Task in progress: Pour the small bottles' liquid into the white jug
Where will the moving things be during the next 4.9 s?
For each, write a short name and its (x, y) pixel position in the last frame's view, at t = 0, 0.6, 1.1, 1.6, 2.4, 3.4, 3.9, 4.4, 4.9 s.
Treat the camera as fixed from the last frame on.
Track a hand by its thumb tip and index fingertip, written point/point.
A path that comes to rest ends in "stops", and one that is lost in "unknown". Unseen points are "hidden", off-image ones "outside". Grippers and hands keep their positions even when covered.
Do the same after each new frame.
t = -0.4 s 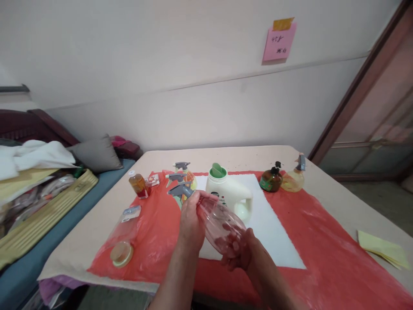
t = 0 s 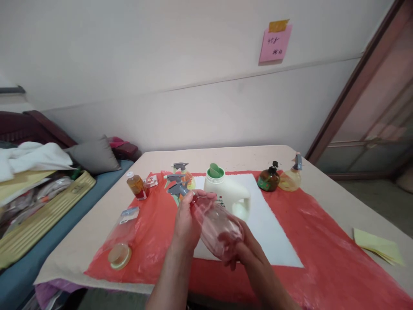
clear pink bottle: (218, 229) (215, 226) (215, 225) (212, 224) (173, 210) (181, 215) (182, 214) hidden hidden
gray spray head with pink collar: (180, 191) (177, 191) (178, 191) (176, 191) (154, 191) (168, 204) (170, 198) stops
left hand: (194, 190)/(203, 195) (191, 190)/(200, 194) (193, 190)/(202, 195) (193, 190)/(201, 194) (170, 189)/(168, 189) (185, 213)/(177, 208) (186, 219)/(175, 218) (204, 200)/(201, 207) (198, 194)/(197, 197)
right hand: (227, 238)/(224, 218) (224, 240)/(228, 215) (221, 237)/(227, 214) (219, 238)/(227, 216) (236, 216)/(230, 224) (239, 216)/(235, 222) (242, 214)/(239, 220) (292, 201)/(290, 204) (260, 176)/(279, 171)

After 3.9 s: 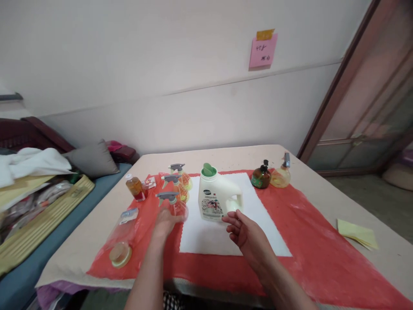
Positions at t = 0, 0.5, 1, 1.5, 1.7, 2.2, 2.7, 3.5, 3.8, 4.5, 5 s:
dark green bottle: (261, 178) (261, 178) (259, 176) (254, 191) (251, 203) (202, 214) (210, 217) (208, 219) (208, 215) (207, 216) (214, 216)
black pump head with tube: (265, 164) (265, 164) (265, 165) (269, 171) (273, 178) (172, 184) (181, 191) (177, 193) (176, 191) (177, 191) (185, 189)
left hand: (183, 217)/(173, 216) (200, 198)/(197, 205) (194, 192)/(193, 196) (201, 194)/(202, 197) (216, 203)/(215, 198) (185, 212)/(195, 188) (191, 193)/(202, 190) (189, 194)/(198, 192) (186, 191)/(196, 190) (188, 191)/(195, 191) (188, 194)/(195, 188)
right hand: (234, 209)/(231, 214) (278, 195)/(278, 199) (253, 174)/(270, 170) unknown

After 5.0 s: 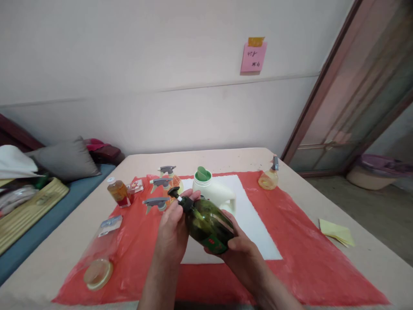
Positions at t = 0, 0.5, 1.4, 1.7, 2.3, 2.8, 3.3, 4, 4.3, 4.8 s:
dark green bottle: (210, 226) (212, 225) (232, 174) (223, 164) (208, 156) (209, 158) (233, 185) (231, 213) (226, 214) (217, 221)
black pump head with tube: (179, 198) (175, 202) (161, 199) (159, 198) (157, 197) (157, 198) (157, 199) (177, 200) (187, 202) (184, 201)
left hand: (182, 202)/(188, 194) (184, 205)/(185, 194) (164, 195)/(168, 194) (162, 194)/(168, 193) (158, 195)/(166, 194) (159, 195)/(166, 195) (160, 195)/(166, 194) (185, 198)/(185, 196) (198, 201)/(197, 197) (194, 201)/(194, 198)
right hand: (226, 246)/(220, 213) (230, 241)/(221, 211) (245, 175)/(244, 160) (234, 163)/(235, 147) (214, 153)/(213, 137) (214, 163)/(213, 138) (250, 186)/(245, 177) (249, 218)/(241, 197) (243, 224)/(238, 197) (239, 209)/(218, 214)

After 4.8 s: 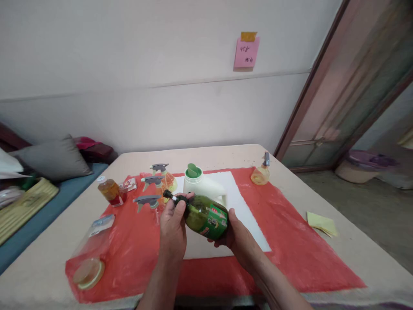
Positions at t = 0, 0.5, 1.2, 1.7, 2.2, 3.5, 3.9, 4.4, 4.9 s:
dark green bottle: (206, 217) (202, 221) (196, 223) (201, 222) (191, 219) hidden (172, 227) stops
black pump head with tube: (174, 198) (170, 197) (169, 196) (172, 196) (165, 195) (169, 211) stops
clear yellow bottle: (260, 176) (260, 176) (260, 176) (260, 176) (260, 176) (260, 176) (260, 174) (265, 174) (203, 236)
gray spray head with pale trigger: (267, 159) (267, 159) (267, 159) (267, 159) (267, 159) (267, 159) (267, 158) (280, 155) (185, 203)
left hand: (183, 198)/(184, 195) (181, 199)/(182, 195) (177, 198)/(180, 196) (179, 198)/(181, 196) (173, 199)/(174, 195) (198, 208)/(194, 224) (204, 204)/(202, 215) (212, 208)/(213, 217) (203, 216)/(201, 201)
right hand: (227, 205)/(209, 210) (221, 212)/(205, 226) (212, 229)/(206, 206) (223, 209)/(196, 224) (212, 214)/(197, 230) (260, 191)/(261, 193) (260, 172)/(269, 170) (259, 174)/(276, 166) (200, 257)/(189, 210)

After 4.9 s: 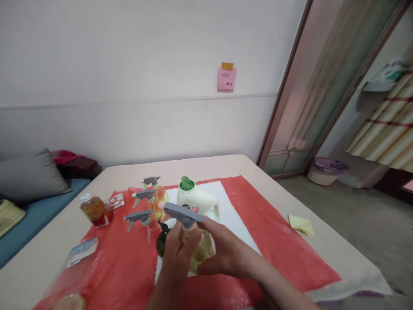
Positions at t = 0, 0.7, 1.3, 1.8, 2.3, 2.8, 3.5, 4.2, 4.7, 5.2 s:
clear yellow bottle: (201, 248) (191, 241) (189, 239) (189, 240) (188, 239) (187, 240) (220, 194) (204, 169) (194, 163) (199, 164)
gray spray head with pale trigger: (184, 215) (152, 217) (149, 216) (149, 216) (150, 215) (141, 217) (123, 220) (125, 219) (121, 220) (120, 220)
left hand: (200, 227)/(197, 212) (171, 213)/(175, 214) (169, 214)/(173, 212) (168, 212)/(172, 211) (169, 212)/(173, 211) (155, 211)/(164, 209) (130, 213)/(145, 208) (137, 208)/(147, 207) (133, 210)/(146, 208) (134, 209)/(146, 208)
right hand: (199, 270)/(187, 222) (207, 228)/(186, 239) (196, 264)/(193, 226) (204, 225)/(182, 235) (204, 222)/(180, 240) (202, 245)/(191, 223) (226, 196)/(228, 187) (205, 175)/(203, 153) (193, 169)/(189, 148) (197, 173)/(197, 147)

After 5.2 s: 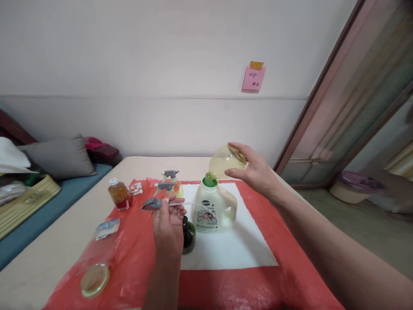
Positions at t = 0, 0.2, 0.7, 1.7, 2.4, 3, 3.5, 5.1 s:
clear yellow bottle: (226, 162) (244, 177) (267, 204) (278, 205) (275, 208) (246, 229) (212, 243) (216, 240)
gray spray head with pale trigger: (154, 205) (156, 205) (167, 205) (175, 204) (175, 204) (150, 210) (140, 212) (144, 210)
left hand: (164, 197)/(172, 198) (166, 197)/(174, 197) (177, 199)/(183, 199) (190, 200)/(193, 201) (192, 200)/(194, 201) (163, 201)/(168, 203) (151, 201)/(159, 202) (154, 201)/(162, 202)
right hand: (226, 171)/(227, 146) (249, 176)/(254, 164) (275, 202)/(256, 200) (281, 201)/(260, 199) (281, 212)/(252, 201) (240, 251)/(232, 215) (210, 263)/(211, 229) unknown

